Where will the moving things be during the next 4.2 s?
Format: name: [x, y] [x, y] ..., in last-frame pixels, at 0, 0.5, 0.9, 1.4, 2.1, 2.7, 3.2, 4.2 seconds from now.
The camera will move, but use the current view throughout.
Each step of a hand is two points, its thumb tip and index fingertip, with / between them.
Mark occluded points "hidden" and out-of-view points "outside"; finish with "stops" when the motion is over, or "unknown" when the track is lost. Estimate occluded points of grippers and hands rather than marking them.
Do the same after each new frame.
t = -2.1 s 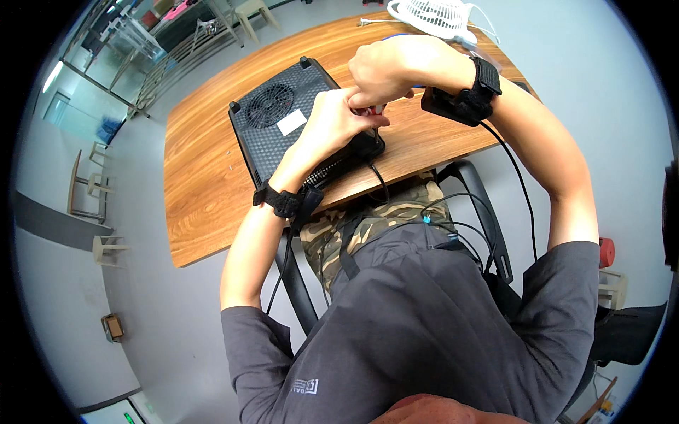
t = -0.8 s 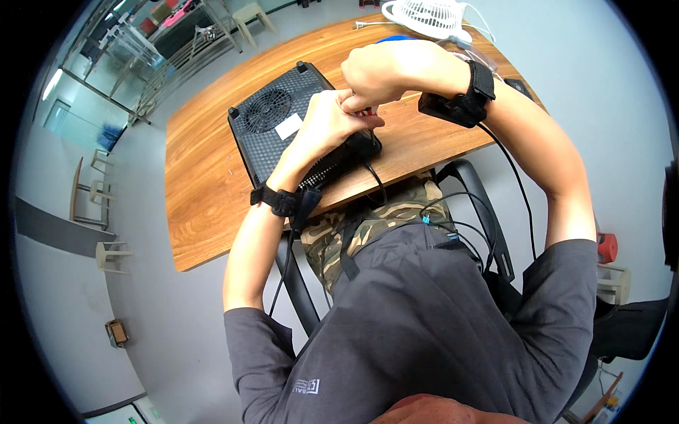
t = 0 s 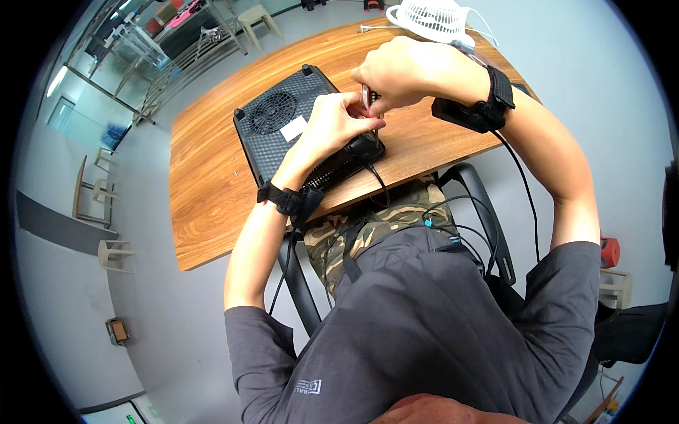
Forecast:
screwdriver with red, white and black handle: [370, 107] [374, 115] [369, 117] [366, 114] [369, 116] [308, 86] [312, 92] [317, 86]
left hand: [378, 124]/[370, 118] [384, 127]/[372, 117] [353, 122]/[352, 110] [231, 167]/[228, 165] [237, 169]/[236, 170] [295, 132]/[287, 132] [310, 135]/[299, 137] [310, 129]/[297, 132]
right hand: [365, 111]/[390, 89] [364, 115]/[389, 99] [366, 119]/[378, 97] [360, 115]/[375, 90] [362, 114]/[383, 91] [304, 82]/[328, 49] [304, 89]/[323, 52] [307, 79]/[341, 52]

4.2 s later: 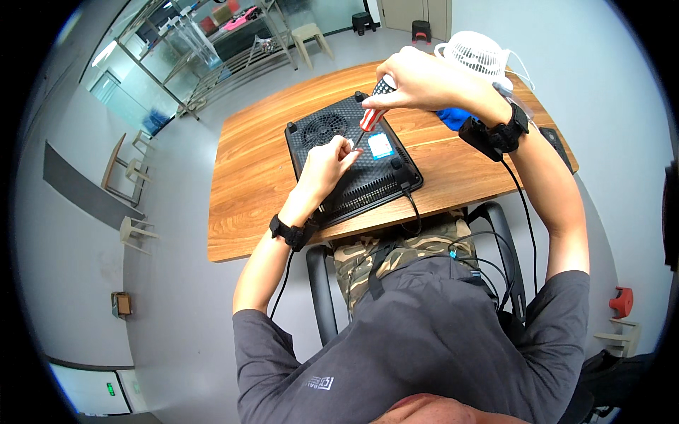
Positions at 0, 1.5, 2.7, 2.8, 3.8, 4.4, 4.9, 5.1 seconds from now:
screwdriver with red, white and black handle: [372, 116] [371, 58] [359, 71] stops
small metal screw: [352, 151] [367, 75] [362, 81] [362, 80] hidden hidden hidden hidden
left hand: [358, 153]/[346, 153] [356, 155]/[352, 122] [358, 156]/[354, 125] [358, 156]/[354, 125] [361, 152]/[355, 122] stops
right hand: [366, 109]/[396, 88] [364, 54]/[383, 43] [353, 68]/[363, 58] [351, 69]/[363, 58] [352, 65]/[355, 59] [353, 63]/[361, 55] [347, 62]/[363, 63] [350, 62]/[357, 57]

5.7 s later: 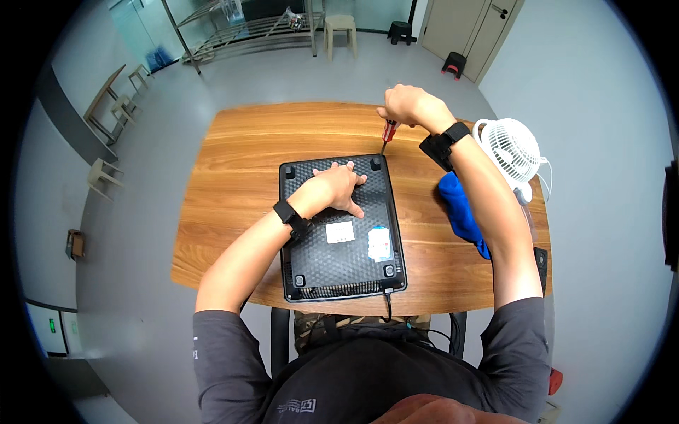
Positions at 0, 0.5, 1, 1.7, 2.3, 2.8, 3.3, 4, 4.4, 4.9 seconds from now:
right hand: [385, 112]/[400, 118] [385, 124]/[395, 116] [383, 124]/[392, 106] [392, 122]/[390, 108] [381, 118]/[391, 116] [382, 115]/[401, 121] [391, 122]/[390, 111] [388, 129]/[392, 115] [382, 116]/[394, 121] [385, 121]/[402, 119]

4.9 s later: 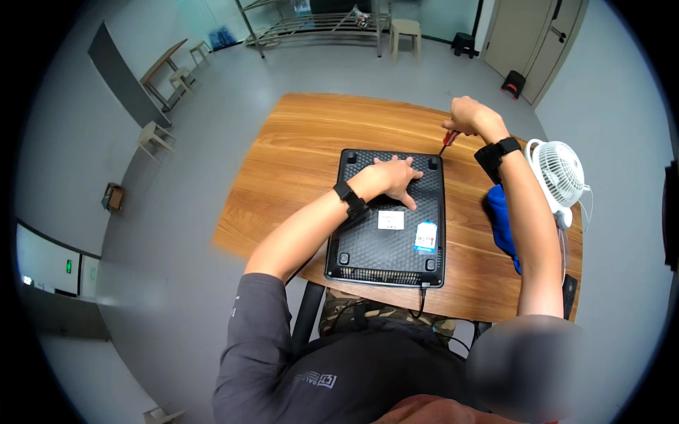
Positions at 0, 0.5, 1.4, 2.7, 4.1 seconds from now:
screwdriver with red, white and black handle: [450, 137] [448, 136] [446, 135] [411, 110] [368, 137]
left hand: [410, 213]/[420, 172] [311, 182]/[313, 176] [321, 188]/[320, 184] [341, 167]/[340, 162] [349, 168]/[350, 160]
right hand: [446, 126]/[461, 126] [445, 120]/[462, 124] [443, 123]/[456, 121] [406, 91]/[429, 97] [362, 124]/[384, 122]

